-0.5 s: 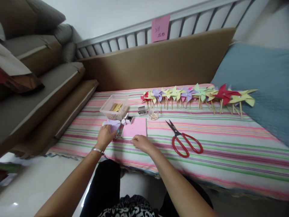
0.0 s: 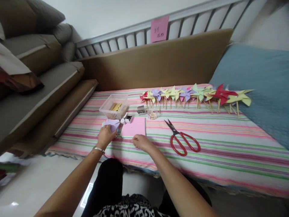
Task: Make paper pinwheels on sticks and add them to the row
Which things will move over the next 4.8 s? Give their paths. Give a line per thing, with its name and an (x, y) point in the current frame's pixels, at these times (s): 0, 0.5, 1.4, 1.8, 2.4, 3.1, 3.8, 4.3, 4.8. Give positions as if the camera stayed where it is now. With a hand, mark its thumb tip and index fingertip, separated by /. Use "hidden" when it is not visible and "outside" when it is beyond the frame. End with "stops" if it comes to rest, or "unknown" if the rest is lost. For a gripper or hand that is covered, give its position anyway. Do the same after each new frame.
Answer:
purple paper square: (111, 124) (112, 124) (103, 120) (134, 125) (152, 117) (135, 113) (120, 107) (124, 108) (126, 108)
red-handled scissors: (180, 137) (180, 137) (180, 137) (180, 137) (180, 137) (180, 137) (175, 137) (157, 130) (144, 135)
left hand: (116, 130)/(113, 128) (116, 127)/(112, 126) (104, 120)/(105, 122) (126, 127)/(132, 125) (146, 117)/(148, 118) (135, 114)/(134, 113) (121, 109)/(120, 109) (124, 109)/(124, 108) (126, 109)/(126, 109)
right hand: (133, 141)/(133, 144) (133, 141)/(133, 144) (132, 136)/(133, 137) (141, 119)/(135, 123) (152, 117)/(152, 116) (153, 120)/(154, 117) (175, 137)/(179, 128) (151, 130)/(152, 123) (137, 135)/(139, 134)

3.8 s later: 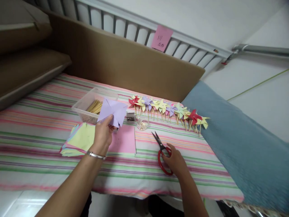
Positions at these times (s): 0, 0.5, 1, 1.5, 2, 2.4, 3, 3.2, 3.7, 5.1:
purple paper square: (113, 113) (118, 115) (121, 115) (124, 117) (124, 118) (124, 118) (123, 117) (118, 115) (137, 137) (125, 117)
red-handled scissors: (163, 153) (160, 153) (142, 157) (141, 157) (140, 155) (140, 155) (140, 156) (146, 159) (162, 145) (145, 154)
left hand: (114, 115)/(112, 114) (119, 117)/(116, 115) (121, 117)/(119, 116) (124, 119)/(123, 118) (125, 120)/(123, 118) (125, 121)/(123, 118) (124, 119)/(121, 117) (120, 116)/(117, 113) (138, 137)/(138, 133) (125, 119)/(123, 117)
right hand: (164, 153)/(167, 143) (152, 152)/(150, 140) (133, 155)/(131, 152) (132, 153)/(131, 153) (131, 153)/(130, 152) (131, 152)/(131, 153) (131, 155)/(130, 154) (141, 160)/(137, 154) (154, 142)/(154, 137) (135, 150)/(133, 150)

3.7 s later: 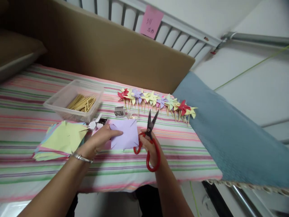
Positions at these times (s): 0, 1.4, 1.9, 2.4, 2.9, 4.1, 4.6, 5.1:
purple paper square: (124, 133) (109, 112) (109, 113) (109, 113) (108, 113) (130, 135) (123, 126) (111, 118)
red-handled scissors: (149, 140) (130, 150) (127, 151) (127, 150) (127, 151) (146, 139) (140, 138) (133, 151)
left hand: (124, 133)/(124, 129) (108, 115)/(106, 112) (107, 116)/(105, 112) (109, 116)/(106, 112) (108, 116)/(106, 113) (129, 133)/(131, 135) (123, 127)/(123, 126) (111, 119)/(110, 117)
right hand: (141, 136)/(142, 131) (120, 147)/(119, 146) (116, 149)/(117, 150) (116, 149)/(117, 150) (116, 148)/(117, 151) (137, 139)/(138, 132) (132, 137)/(134, 127) (123, 149)/(121, 145)

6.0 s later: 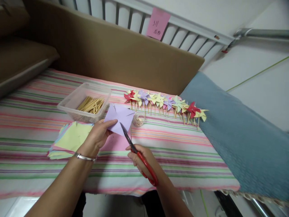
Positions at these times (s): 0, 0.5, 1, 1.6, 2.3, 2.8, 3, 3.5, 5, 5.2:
purple paper square: (119, 119) (118, 119) (117, 119) (113, 116) (138, 142) (123, 126) (118, 124) stops
red-handled scissors: (138, 155) (137, 154) (136, 154) (144, 154) (158, 142) (147, 142) (144, 151) (144, 157) (141, 157) (141, 157)
left hand: (119, 121)/(118, 118) (118, 120)/(118, 117) (117, 120)/(117, 117) (112, 117)/(111, 112) (136, 133)/(137, 136) (125, 125)/(124, 121) (120, 124)/(120, 121) stops
right hand: (128, 153)/(127, 151) (127, 153)/(126, 152) (126, 153)/(125, 152) (138, 155)/(134, 146) (148, 141)/(150, 133) (138, 141)/(139, 132) (135, 152)/(133, 143) (136, 158)/(133, 155) (132, 157)/(131, 158) (132, 158)/(131, 158)

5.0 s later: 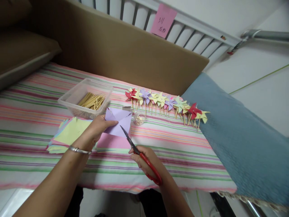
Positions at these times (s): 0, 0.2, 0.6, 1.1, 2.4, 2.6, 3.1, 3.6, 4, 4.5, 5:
purple paper square: (118, 122) (118, 122) (117, 121) (113, 117) (138, 113) (139, 117) (127, 119) (124, 118) (116, 117) (115, 118) (116, 119)
red-handled scissors: (140, 155) (140, 155) (142, 158) (170, 152) stops
left hand: (119, 122)/(119, 118) (119, 122)/(119, 117) (118, 121)/(117, 117) (114, 119)/(114, 111) (125, 120)/(124, 117) (124, 120)/(131, 123) (118, 115)/(123, 110) (125, 123)/(126, 117) (116, 118)/(114, 113) (115, 118)/(116, 113) (117, 121)/(118, 113)
right hand: (131, 155)/(130, 156) (131, 155)/(130, 156) (134, 161)/(131, 155) (168, 154)/(168, 145) (143, 121)/(143, 120) (149, 125)/(147, 123) (139, 131)/(134, 122) (135, 130)/(130, 121) (126, 132)/(123, 126) (123, 134)/(120, 129) (123, 134)/(118, 132)

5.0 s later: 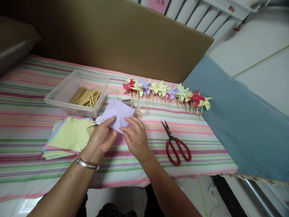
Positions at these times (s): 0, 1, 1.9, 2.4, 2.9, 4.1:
purple paper square: (116, 116) (126, 122) (126, 124) (133, 130) (132, 128) (126, 122)
left hand: (116, 117)/(117, 109) (129, 122)/(127, 119) (130, 124)/(127, 116) (134, 131)/(132, 126) (134, 128)/(132, 126) (126, 124)/(123, 124)
right hand: (125, 131)/(119, 130) (130, 124)/(129, 125) (131, 124)/(130, 126) (135, 130)/(137, 112) (135, 126)/(136, 114) (131, 129)/(129, 129)

